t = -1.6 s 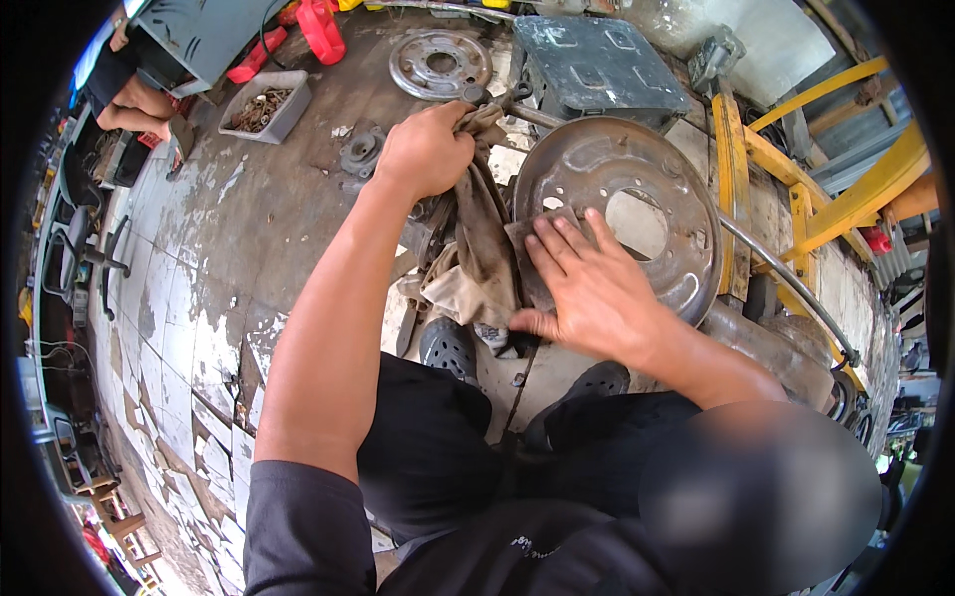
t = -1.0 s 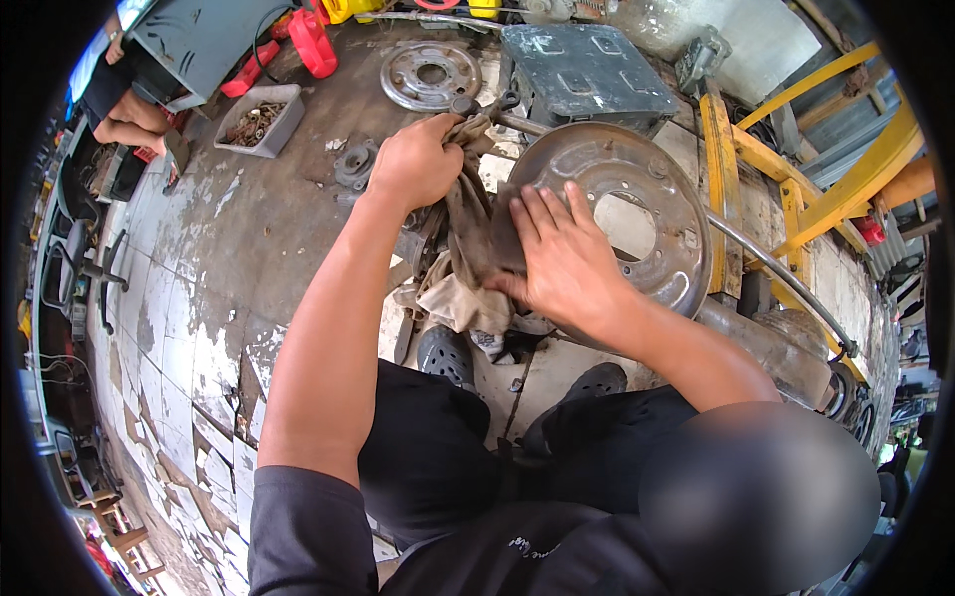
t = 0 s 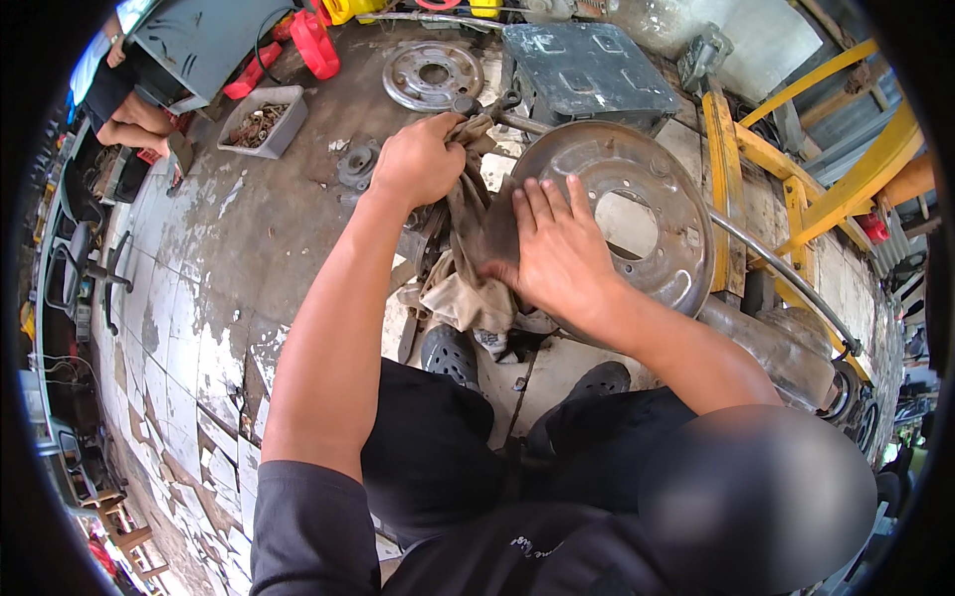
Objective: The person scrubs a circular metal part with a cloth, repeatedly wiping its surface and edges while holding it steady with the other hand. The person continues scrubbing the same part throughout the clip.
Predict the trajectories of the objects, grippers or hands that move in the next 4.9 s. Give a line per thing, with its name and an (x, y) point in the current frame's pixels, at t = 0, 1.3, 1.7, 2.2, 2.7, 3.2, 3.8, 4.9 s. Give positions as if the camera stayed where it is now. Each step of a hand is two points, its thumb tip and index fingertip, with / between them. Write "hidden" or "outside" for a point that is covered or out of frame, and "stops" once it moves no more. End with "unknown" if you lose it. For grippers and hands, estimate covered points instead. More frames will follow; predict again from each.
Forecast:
brown sandpaper piece: (507, 221) (546, 169) (546, 175) (543, 168) (542, 153) (524, 179) (534, 174) (532, 174)
right hand: (482, 269)/(524, 191) (518, 241)/(544, 181) (513, 244)/(541, 179) (518, 229)/(543, 174) (521, 213)/(536, 172) (516, 258)/(525, 195) (504, 251)/(521, 196) (508, 250)/(523, 193)

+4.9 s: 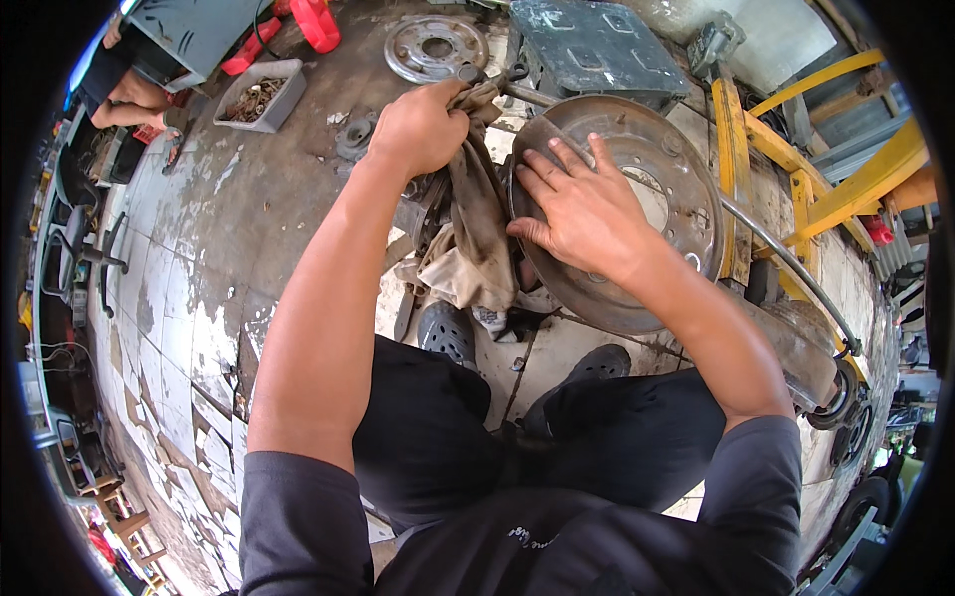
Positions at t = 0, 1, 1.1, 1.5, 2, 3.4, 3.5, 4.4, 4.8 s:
brown sandpaper piece: (540, 146) (533, 172) (533, 174) (534, 174) (535, 172) (537, 147) (540, 142) (515, 193) (552, 185)
right hand: (513, 224)/(530, 166) (519, 262)/(528, 195) (522, 270)/(530, 203) (515, 270)/(529, 195) (506, 264)/(534, 191) (519, 220)/(536, 163) (520, 215)/(536, 159) (506, 245)/(534, 172) (490, 272)/(530, 187)

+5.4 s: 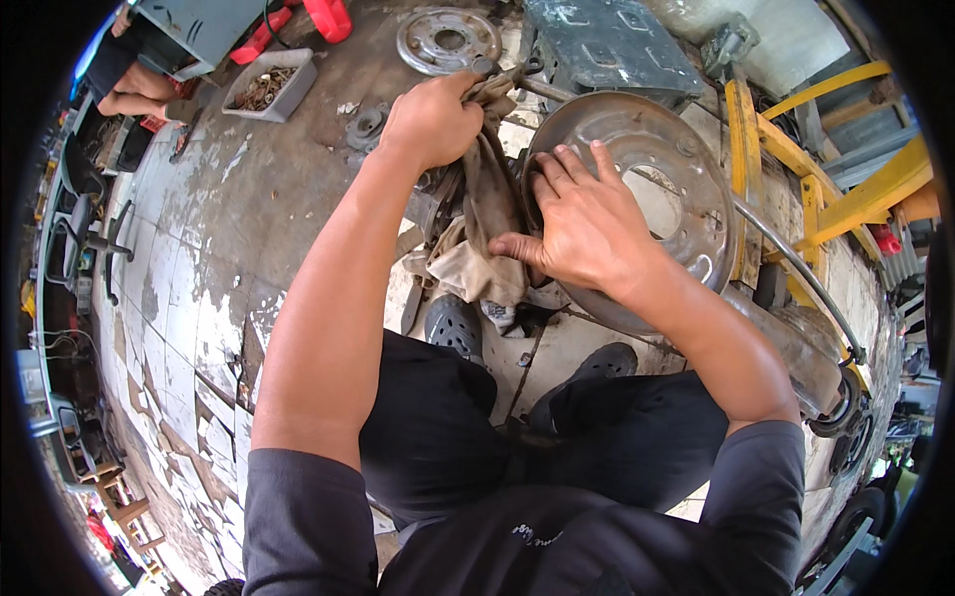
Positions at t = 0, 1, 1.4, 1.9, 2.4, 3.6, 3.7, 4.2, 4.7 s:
brown sandpaper piece: (546, 173) (534, 167) (532, 174) (529, 205) (538, 229) (537, 242) (533, 235) stops
right hand: (496, 254)/(548, 164) (500, 239)/(550, 158) (500, 243)/(545, 162) (509, 278)/(541, 188) (527, 297)/(547, 206) (533, 292)/(551, 206) (525, 292)/(551, 208) (514, 287)/(557, 203) (512, 285)/(553, 203)

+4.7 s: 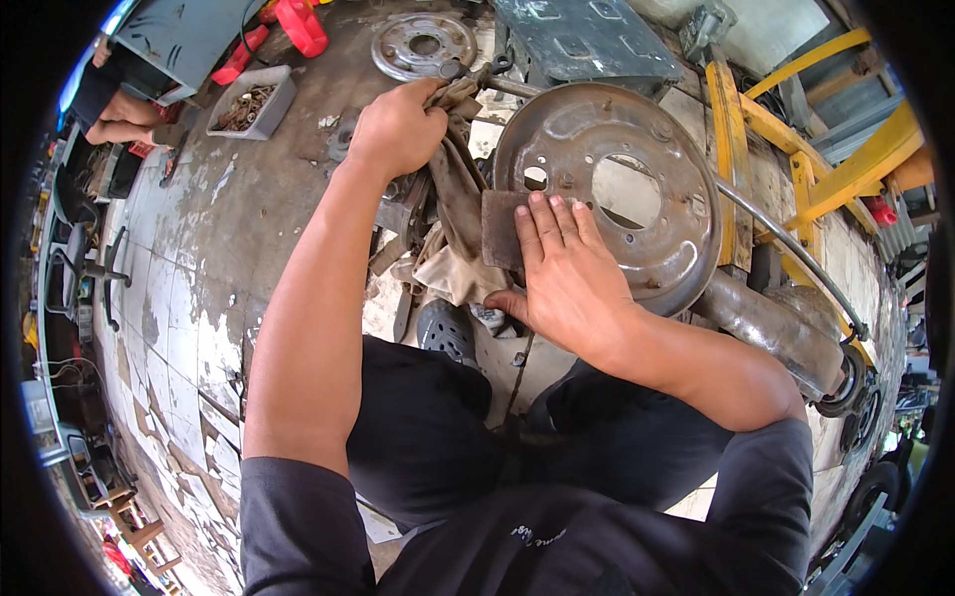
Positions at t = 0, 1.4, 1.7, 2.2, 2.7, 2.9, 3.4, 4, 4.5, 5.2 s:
brown sandpaper piece: (507, 229) (498, 191) (498, 187) (493, 162) (494, 167) (491, 170) (490, 163) (494, 163) (492, 159) (498, 208)
right hand: (491, 286)/(528, 201) (478, 257)/(508, 173) (475, 252)/(508, 165) (473, 234)/(514, 150) (472, 231)/(514, 150) (472, 231)/(514, 153) (473, 227)/(514, 150) (472, 216)/(519, 146) (472, 221)/(515, 150) (480, 271)/(514, 190)

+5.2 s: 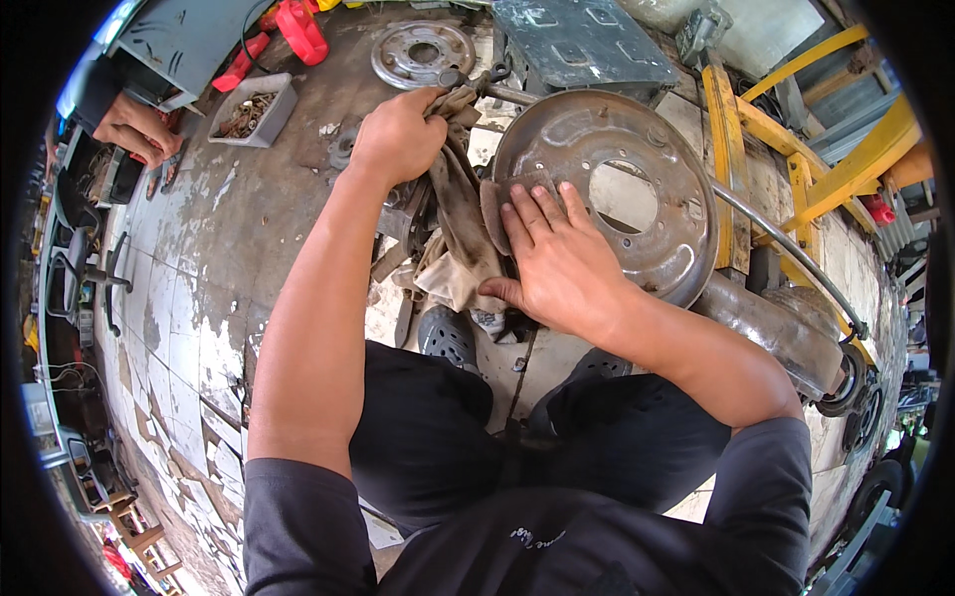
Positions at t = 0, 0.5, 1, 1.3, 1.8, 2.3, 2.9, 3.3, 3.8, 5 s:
brown sandpaper piece: (498, 215) (492, 210) (516, 157) (682, 128) (668, 167) (655, 173) (649, 175) (649, 173) (645, 169) (664, 156)
dirty beige rag: (460, 216) (456, 214) (464, 214) (475, 224) (485, 252) (511, 207) (482, 269) (499, 286) (476, 235) (486, 260)
left hand: (435, 118)/(434, 92) (435, 117)/(431, 85) (436, 114)/(427, 87) (481, 116)/(485, 90) (510, 188)/(523, 145) (512, 258)/(526, 208) (528, 156)/(531, 136) (523, 218)/(526, 204) (511, 118)/(503, 106) (509, 169)/(493, 168)
right hand: (481, 277)/(514, 197) (493, 276)/(515, 201) (528, 181)/(546, 199) (703, 116)/(688, 134) (691, 151)/(680, 176) (668, 154)/(659, 170) (662, 158)/(655, 166) (664, 152)/(653, 166) (662, 150)/(650, 167) (675, 151)/(668, 159)

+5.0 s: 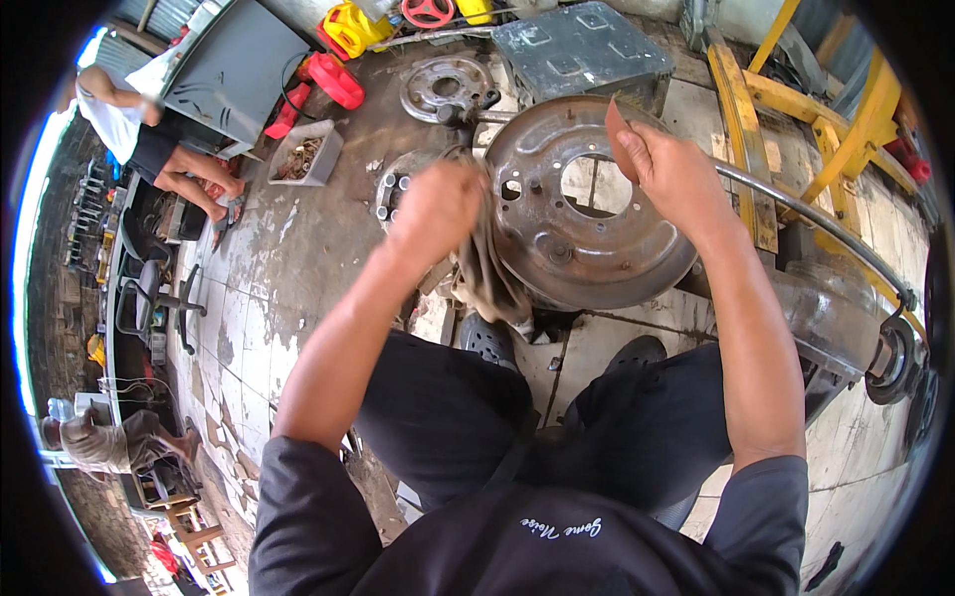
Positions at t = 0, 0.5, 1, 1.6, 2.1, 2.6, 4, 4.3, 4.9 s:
brown sandpaper piece: (621, 140) (638, 109) (626, 111) (624, 151) (625, 147) (626, 146) stops
dirty beige rag: (480, 261) (477, 250) (498, 262) (513, 290) (514, 289) (487, 292) (519, 286) (522, 276) (501, 262)
left hand: (485, 181)/(479, 183) (493, 154)/(493, 150) (499, 230)/(489, 228) (513, 257)/(510, 249) (515, 262)/(517, 254) (573, 308)/(582, 291) (543, 239)/(547, 227) (542, 240)/(554, 231) (494, 232)/(504, 222)
right hand: (624, 131)/(631, 142) (642, 130)/(647, 123) (629, 132)/(634, 115) (600, 165)/(608, 161) (603, 161)/(611, 167) (598, 161)/(609, 163) (599, 167)/(602, 157) (602, 169)/(606, 155) (612, 158)/(616, 145)

